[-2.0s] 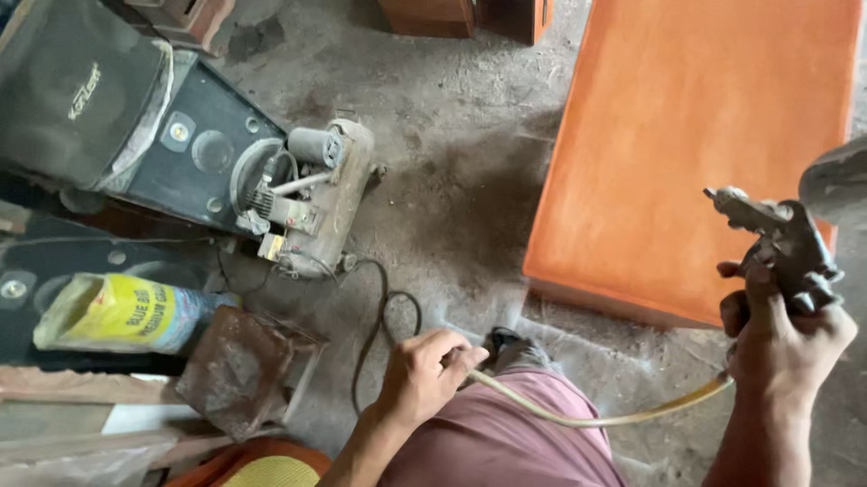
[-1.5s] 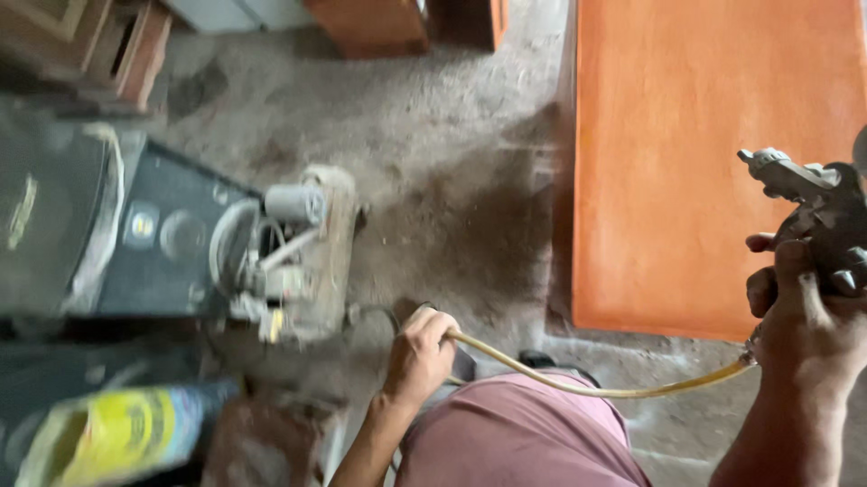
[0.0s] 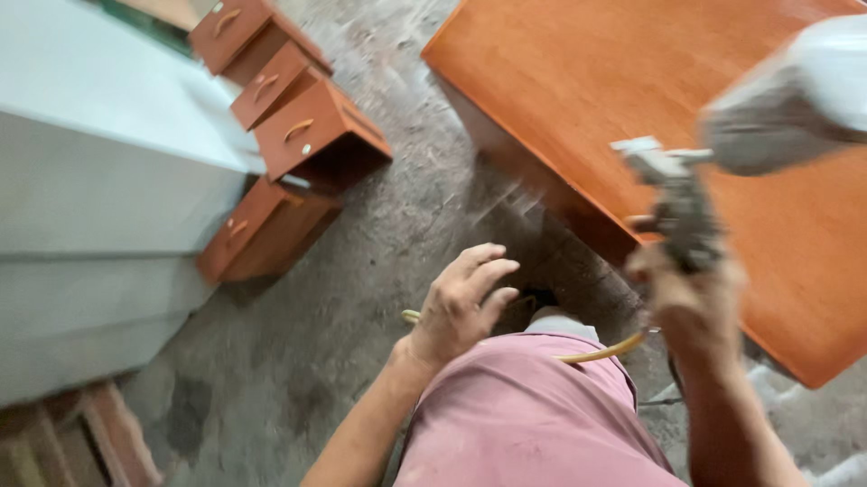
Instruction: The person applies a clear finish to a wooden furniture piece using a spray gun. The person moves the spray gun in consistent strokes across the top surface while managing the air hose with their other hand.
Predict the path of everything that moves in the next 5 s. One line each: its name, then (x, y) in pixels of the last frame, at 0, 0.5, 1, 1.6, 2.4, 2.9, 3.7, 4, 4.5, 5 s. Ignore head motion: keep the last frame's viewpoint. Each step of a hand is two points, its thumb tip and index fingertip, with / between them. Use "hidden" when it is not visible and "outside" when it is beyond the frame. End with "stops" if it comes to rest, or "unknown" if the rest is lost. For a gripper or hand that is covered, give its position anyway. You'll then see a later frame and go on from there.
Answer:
metal spray gun with cup: (680, 187) (381, 187) (442, 211) outside (794, 417) (636, 270) (447, 111) (519, 178) (575, 207) (473, 90)
yellow air hose: (596, 354) (355, 284) (337, 306) (491, 404) (562, 407) (461, 301) (376, 210) (404, 242) (403, 231) (338, 168)
left hand: (510, 294)/(507, 267) (380, 243)/(379, 219) (369, 268)/(379, 229) (452, 303)/(459, 295) (529, 326)/(535, 316) (447, 232)/(451, 219) (360, 155)/(362, 144) (403, 188)/(406, 178) (401, 174)/(403, 163) (327, 112)/(325, 99)
right hand: (654, 248)/(658, 217) (394, 251)/(404, 209) (411, 267)/(414, 245) outside/(744, 473) (777, 422)/(731, 421) (619, 278)/(605, 292) (431, 132)/(447, 148) (501, 190)/(513, 217) (554, 211)/(544, 234) (466, 98)/(460, 120)

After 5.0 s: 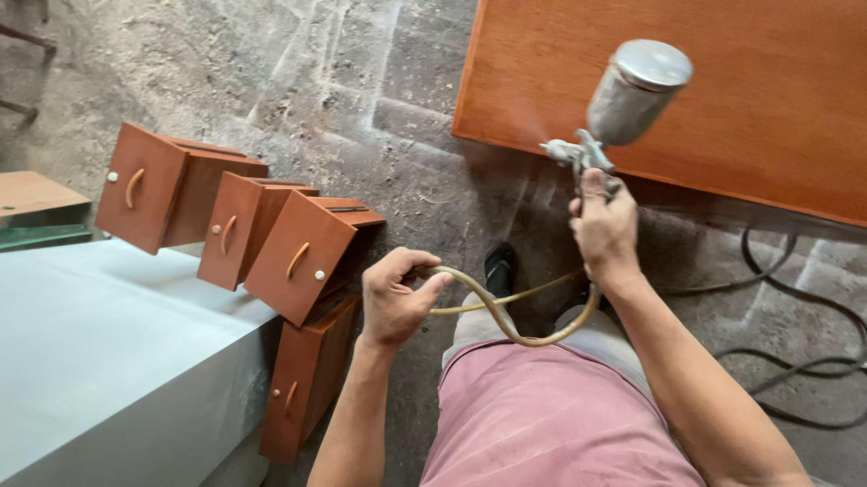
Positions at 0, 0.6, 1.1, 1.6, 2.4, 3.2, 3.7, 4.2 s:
metal spray gun with cup: (591, 154) (635, 151) (789, 192) outside outside outside outside outside
yellow air hose: (515, 337) (547, 334) (649, 352) (743, 379) outside outside outside (804, 468)
left hand: (447, 274)/(436, 261) (484, 263)/(474, 248) (599, 269)/(586, 253) (689, 291)/(676, 275) (800, 339)/(784, 324) outside outside outside
right hand: (596, 169)/(583, 191) (637, 167)/(618, 184) (792, 208)/(762, 234) outside outside outside unknown

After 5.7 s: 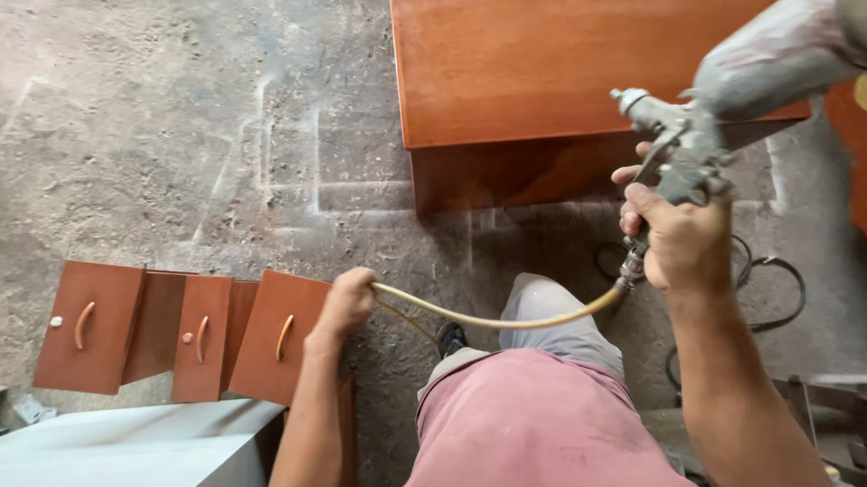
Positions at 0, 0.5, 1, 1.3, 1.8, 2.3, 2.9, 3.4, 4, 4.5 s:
metal spray gun with cup: (694, 133) (590, 85) (452, 77) (434, 11) (462, 46) (512, 78) (680, 72) (802, 62) outside (778, 128)
yellow air hose: (494, 323) (575, 272) (531, 209) (499, 170) (488, 196) (507, 225) (639, 211) (743, 190) (783, 188) (747, 228)
left hand: (373, 286)/(377, 286) (488, 263)/(475, 256) (469, 215)/(457, 212) (440, 192)/(428, 193) (429, 189)/(417, 179) (447, 199)/(438, 188) (563, 186)/(556, 176) (658, 176)/(653, 171) (692, 177)/(689, 171) (671, 186)/(669, 178)
right hand: (635, 184)/(644, 155) (603, 99)/(583, 118) (458, 83)/(481, 98) (437, 17)/(463, 39) (469, 53)/(475, 85) (521, 86)/(516, 110) (686, 80)/(676, 106) (805, 65)/(791, 96) outside/(866, 122) (790, 135)/(768, 161)

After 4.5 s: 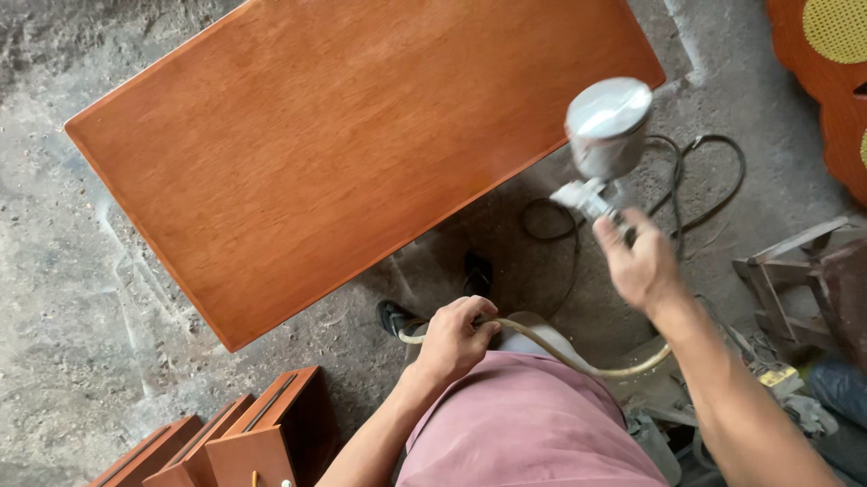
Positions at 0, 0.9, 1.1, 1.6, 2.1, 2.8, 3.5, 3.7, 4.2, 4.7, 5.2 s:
metal spray gun with cup: (596, 195) (637, 63) (547, 116) (338, 231) (215, 319) (293, 298) (96, 244) (137, 277) (186, 300) (235, 265) (377, 185)
yellow air hose: (583, 367) (575, 298) (515, 336) (350, 430) (293, 468) (330, 446) (265, 397) (279, 415) (289, 463) (303, 464) (402, 411)
left hand: (498, 325)/(493, 312) (479, 307)/(469, 296) (425, 328)/(414, 322) (269, 403)/(256, 402) (212, 441)/(199, 440) (280, 424)/(268, 419) (228, 443)/(220, 442) (232, 444)/(224, 441) (217, 451)/(209, 448) (210, 452)/(198, 449) (310, 398)/(298, 393)
right hand: (604, 220)/(601, 227) (636, 77)/(628, 108) (551, 129)/(553, 154) (342, 250)/(368, 264) (222, 339)/(258, 339) (298, 330)/(330, 318) (104, 265)/(158, 253) (144, 293)/(191, 279) (194, 320)/(232, 323) (237, 272)/(265, 288) (382, 195)/(400, 216)

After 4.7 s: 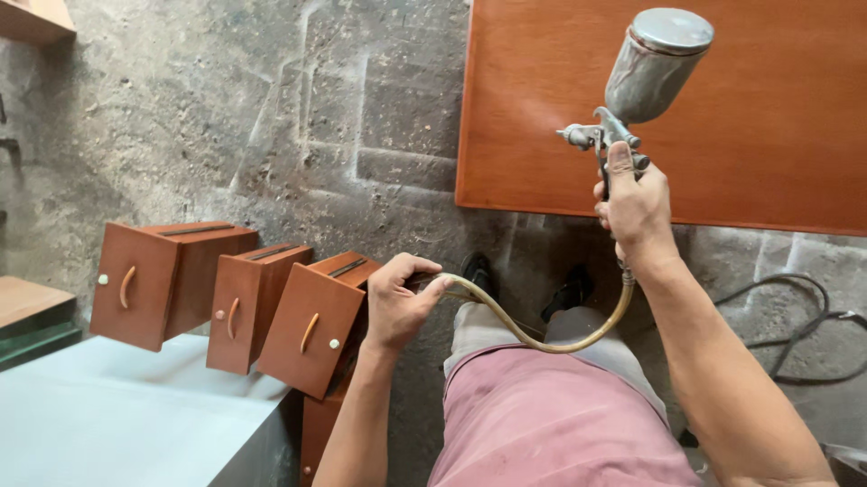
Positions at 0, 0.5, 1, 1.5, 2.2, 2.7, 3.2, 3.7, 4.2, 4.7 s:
metal spray gun with cup: (612, 134) (779, 153) outside outside (802, 152) (575, 109) (740, 113) outside outside outside
yellow air hose: (542, 346) (674, 363) (852, 378) outside (703, 336) (550, 310) (676, 311) (817, 315) outside (816, 299)
left hand: (447, 278)/(436, 268) (577, 295)/(566, 283) (738, 307)/(731, 297) (835, 329)/(829, 315) (612, 256)/(598, 243) (466, 247)/(451, 238) (590, 238)/(575, 229) (727, 247)/(707, 240) (816, 266)/(810, 255) (708, 232)/(692, 221)
right hand: (620, 141)/(606, 173) (782, 166)/(760, 195) outside outside (803, 163)/(778, 190) (581, 126)/(578, 156) (738, 131)/(730, 165) outside outside outside

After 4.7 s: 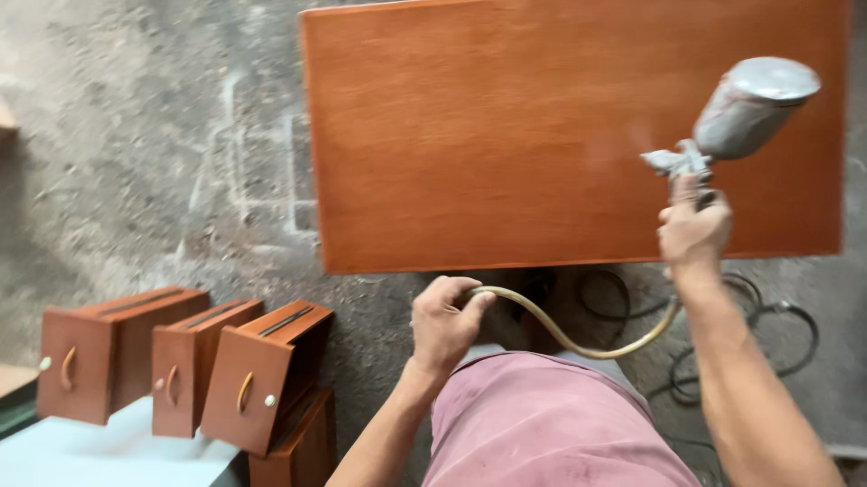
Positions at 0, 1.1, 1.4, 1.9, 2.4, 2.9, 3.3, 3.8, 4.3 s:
metal spray gun with cup: (691, 160) (506, 151) (620, 148) (847, 147) outside (627, 135) (422, 140) (480, 121) (691, 114)
yellow air hose: (576, 349) (471, 348) (555, 344) (700, 334) (733, 325) (538, 336) (410, 343) (472, 330) (617, 320)
left hand: (489, 294)/(478, 284) (380, 291)/(375, 284) (463, 280)/(460, 275) (595, 282)/(589, 282) (626, 288)/(616, 285) (450, 291)/(445, 284) (321, 302)/(316, 295) (378, 288)/(372, 283) (519, 267)/(513, 264)
right hand: (690, 171)/(681, 201) (503, 164)/(511, 194) (619, 161)/(617, 191) (838, 159)/(820, 174) outside/(855, 178) (628, 143)/(621, 173) (425, 149)/(434, 176) (477, 132)/(488, 164) (687, 124)/(681, 157)

